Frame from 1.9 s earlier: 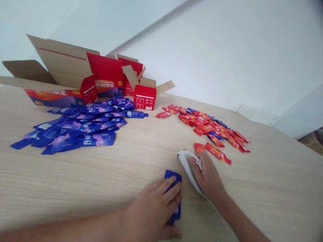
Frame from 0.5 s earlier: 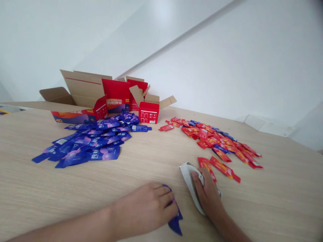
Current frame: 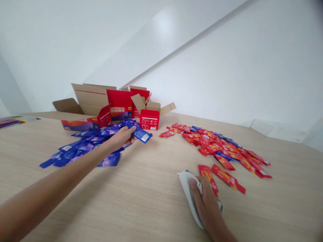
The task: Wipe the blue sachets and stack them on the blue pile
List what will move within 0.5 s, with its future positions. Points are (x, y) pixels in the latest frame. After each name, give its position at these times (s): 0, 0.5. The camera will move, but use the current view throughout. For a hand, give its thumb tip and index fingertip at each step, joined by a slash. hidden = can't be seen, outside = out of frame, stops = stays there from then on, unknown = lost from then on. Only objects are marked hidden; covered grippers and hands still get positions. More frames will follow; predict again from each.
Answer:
blue sachet: (140, 133) (133, 127)
left hand: (139, 127)/(138, 132) (135, 121)/(135, 122)

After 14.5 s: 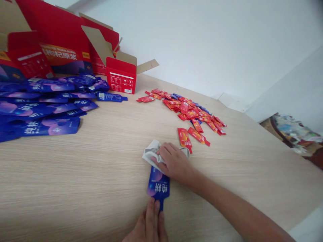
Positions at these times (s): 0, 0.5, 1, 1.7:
white cloth: (156, 155) (151, 181) (177, 149) (179, 155)
blue sachet: hidden hidden (159, 177) (156, 184)
right hand: (154, 159)/(156, 157) (150, 190)/(153, 189) (182, 144)/(183, 145) (182, 148)/(182, 148)

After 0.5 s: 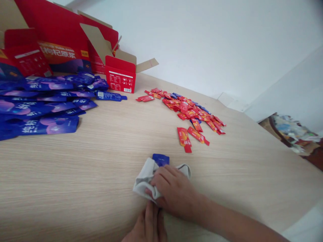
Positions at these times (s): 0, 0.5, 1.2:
white cloth: (150, 180) (176, 149) (179, 154)
blue sachet: hidden (158, 176) (155, 183)
right hand: (149, 189)/(152, 188) (181, 144)/(182, 144) (182, 147)/(182, 148)

